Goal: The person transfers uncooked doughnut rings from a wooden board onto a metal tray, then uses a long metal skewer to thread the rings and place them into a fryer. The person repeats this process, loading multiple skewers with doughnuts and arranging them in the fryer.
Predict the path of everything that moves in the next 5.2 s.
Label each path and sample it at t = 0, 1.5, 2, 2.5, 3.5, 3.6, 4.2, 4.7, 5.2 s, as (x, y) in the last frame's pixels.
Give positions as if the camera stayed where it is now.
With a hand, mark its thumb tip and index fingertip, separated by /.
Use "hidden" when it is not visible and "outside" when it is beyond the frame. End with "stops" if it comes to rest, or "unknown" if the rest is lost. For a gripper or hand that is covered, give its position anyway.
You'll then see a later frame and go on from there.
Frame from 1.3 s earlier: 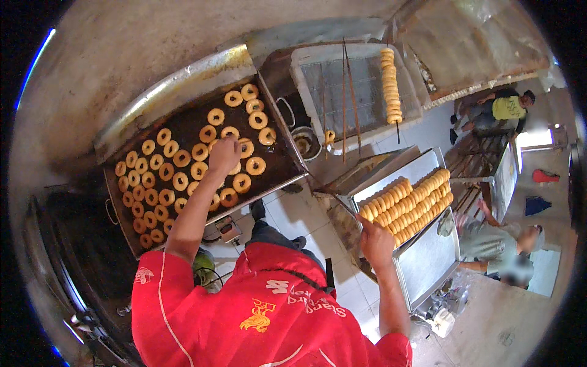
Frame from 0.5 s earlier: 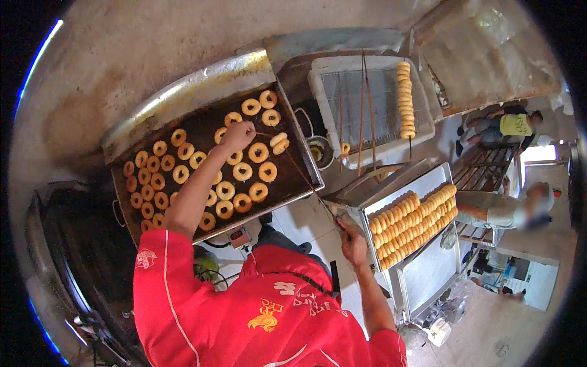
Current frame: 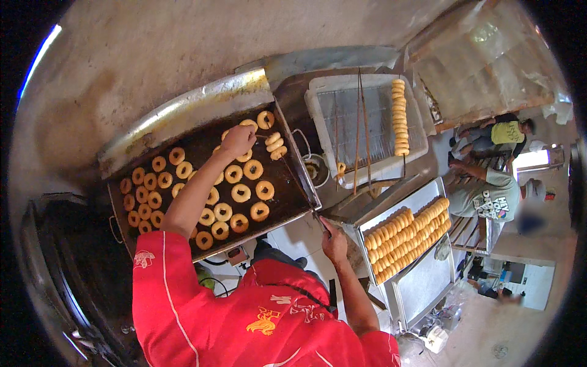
short wooden stick: (262, 137) (222, 151) (229, 168) (238, 187) (205, 188) (204, 188) (188, 180) (135, 179) (227, 208)
long dark doughnut skewer: (299, 185) (291, 186) (276, 172) (307, 200) (293, 209) (293, 209) (264, 196) (223, 183) (298, 201)
left hand: (252, 135)/(249, 133) (213, 151)/(211, 152) (201, 137)/(199, 139) (229, 194)/(227, 192) (212, 199)/(209, 197) (206, 198)/(204, 195) (182, 184)/(180, 184) (127, 187)/(127, 188) (218, 212)/(215, 211)
right hand: (328, 233)/(324, 219) (334, 218)/(329, 207) (319, 204)/(314, 193) (359, 221)/(356, 215) (344, 222)/(339, 215) (343, 221)/(339, 214) (321, 210)/(315, 203) (285, 196)/(281, 191) (349, 200)/(350, 195)

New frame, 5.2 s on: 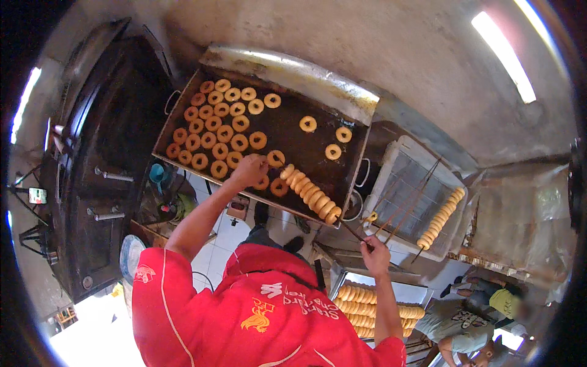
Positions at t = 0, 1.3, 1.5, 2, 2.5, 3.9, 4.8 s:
short wooden stick: (273, 166) hidden hidden hidden (241, 153) hidden (166, 63)
long dark doughnut skewer: (326, 211) (283, 162) (274, 155) (292, 178) (301, 193) (263, 163) (236, 108)
left hand: (265, 162)/(262, 160) (227, 122)/(223, 122) (212, 117)/(208, 119) (222, 136)/(220, 135) (232, 151)/(228, 150) (204, 127)/(202, 129) (153, 72)/(153, 71)
right hand: (362, 243)/(366, 241) (325, 195)/(328, 191) (317, 192)/(319, 187) (336, 213)/(339, 212) (344, 223)/(347, 219) (309, 196)/(313, 194) (277, 159)/(283, 162)

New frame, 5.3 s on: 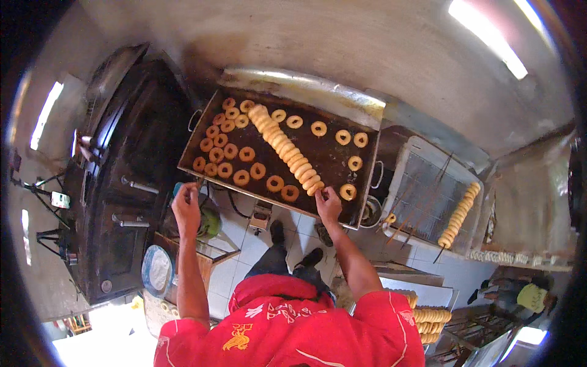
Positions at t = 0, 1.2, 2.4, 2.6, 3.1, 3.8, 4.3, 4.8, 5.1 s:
short wooden stick: (200, 181) (314, 178) (307, 203) (318, 193) (347, 168) (351, 129) (330, 154) (340, 141) (329, 132)
long dark doughnut skewer: (288, 152) (440, 206) (448, 209) stops
long wooden doughnut skewer: (419, 202) (419, 202) (369, 235) (374, 254) (355, 234) (358, 189) (354, 212) (355, 196) (350, 182)
left hand: (191, 188)/(194, 186) (290, 182)/(292, 183) (301, 201)/(297, 198) (304, 186)/(301, 185) (339, 164)/(338, 163) (343, 131)/(340, 131) (320, 152)/(318, 151) (332, 139)/(330, 138) (324, 127)/(321, 127)
right hand: (318, 190)/(324, 191) (417, 238)/(417, 242) (368, 287)/(373, 272) (375, 309)/(378, 294) (349, 285)/(353, 273) (354, 244)/(360, 232) (359, 267)/(363, 254) (354, 247)/(359, 235) (357, 234)/(361, 223)

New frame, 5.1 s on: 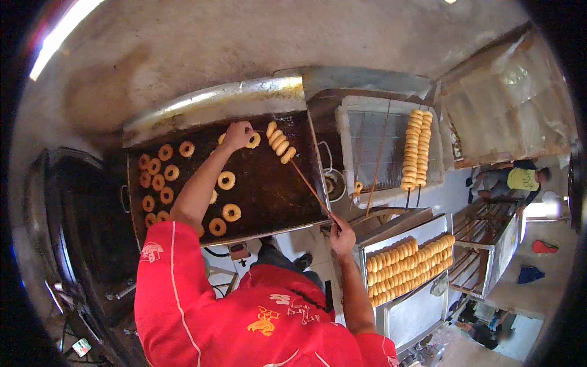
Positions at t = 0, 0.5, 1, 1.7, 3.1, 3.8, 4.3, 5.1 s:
short wooden stick: (260, 132) (235, 143) (207, 137) (218, 177) (171, 191) (143, 208) hidden hidden
long wooden doughnut skewer: (305, 181) (292, 192) (281, 184) (285, 194) (241, 203) (220, 207) (269, 216) (230, 205)
left hand: (251, 130)/(249, 131) (228, 142)/(226, 142) (204, 139)/(200, 140) (207, 182)/(204, 181) (164, 196)/(162, 197) (140, 216)/(139, 215) (192, 223)/(189, 225) (163, 213)/(162, 212)
right hand: (334, 223)/(333, 211) (327, 227)/(323, 216) (318, 211)/(312, 201) (333, 216)/(330, 208) (292, 207)/(284, 200) (281, 208)/(275, 202) (317, 210)/(314, 204) (286, 204)/(283, 199)

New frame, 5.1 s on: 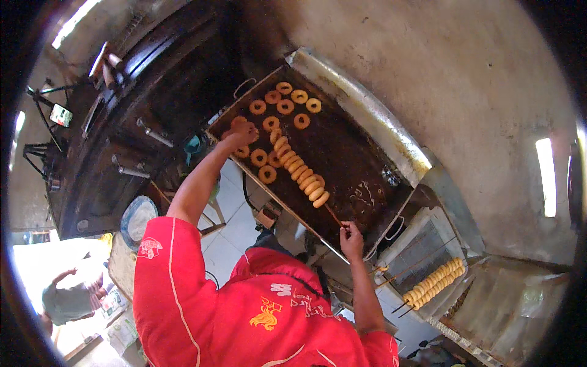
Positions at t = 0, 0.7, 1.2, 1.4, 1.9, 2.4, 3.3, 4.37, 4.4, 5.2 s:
short wooden stick: hidden hidden (269, 164) (280, 168) (264, 157) (254, 130) (249, 78) (292, 181) (300, 184) (349, 237)
long wooden doughnut skewer: (311, 186) (302, 163) (312, 204) (326, 217) (308, 193) (297, 171) (320, 122) (362, 193) (374, 200) (428, 277)
left hand: (255, 132)/(253, 130) (249, 103)/(247, 104) (260, 163)/(257, 161) (270, 171)/(267, 169) (256, 152)/(252, 151) (248, 132)/(247, 129) (227, 92)/(228, 89) (274, 182)/(278, 182) (281, 185)/(284, 185) (336, 239)/(334, 238)
right hand: (343, 228)/(345, 222) (330, 210)/(333, 205) (345, 238)/(351, 239) (358, 255)/(363, 254) (343, 230)/(346, 229) (333, 215)/(337, 214) (336, 197)/(339, 202) (334, 244)/(332, 245) (342, 249)/(340, 251) (394, 288)/(400, 292)

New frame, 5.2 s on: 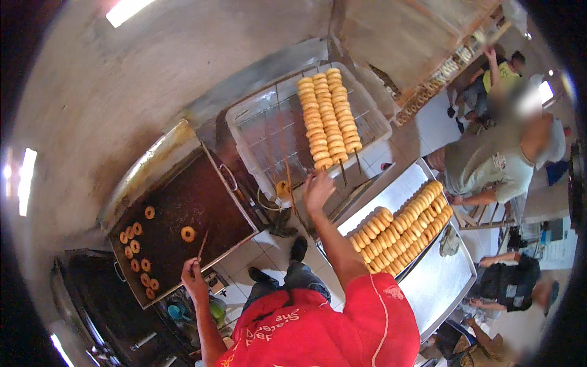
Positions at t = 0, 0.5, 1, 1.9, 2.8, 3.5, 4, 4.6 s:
short wooden stick: (202, 246) (193, 260) (169, 245) (144, 235) hidden hidden hidden hidden
long thin wooden skewer: (289, 174) (235, 197) (217, 236) (182, 224) (158, 231) (158, 239) (178, 257) (169, 249)
left hand: (195, 262)/(198, 261) (189, 273)/(189, 272) (167, 251)/(167, 251) (141, 238)/(141, 237) (123, 245)/(124, 246) (119, 262)/(120, 262) (143, 276)/(144, 278) (138, 268)/(138, 267)
right hand: (313, 178)/(321, 171) (278, 218)/(272, 206) (267, 245)/(252, 236) (218, 225)/(210, 220) (186, 227)/(178, 224) (188, 234)/(181, 231) (207, 244)/(200, 243) (200, 238)/(193, 236)

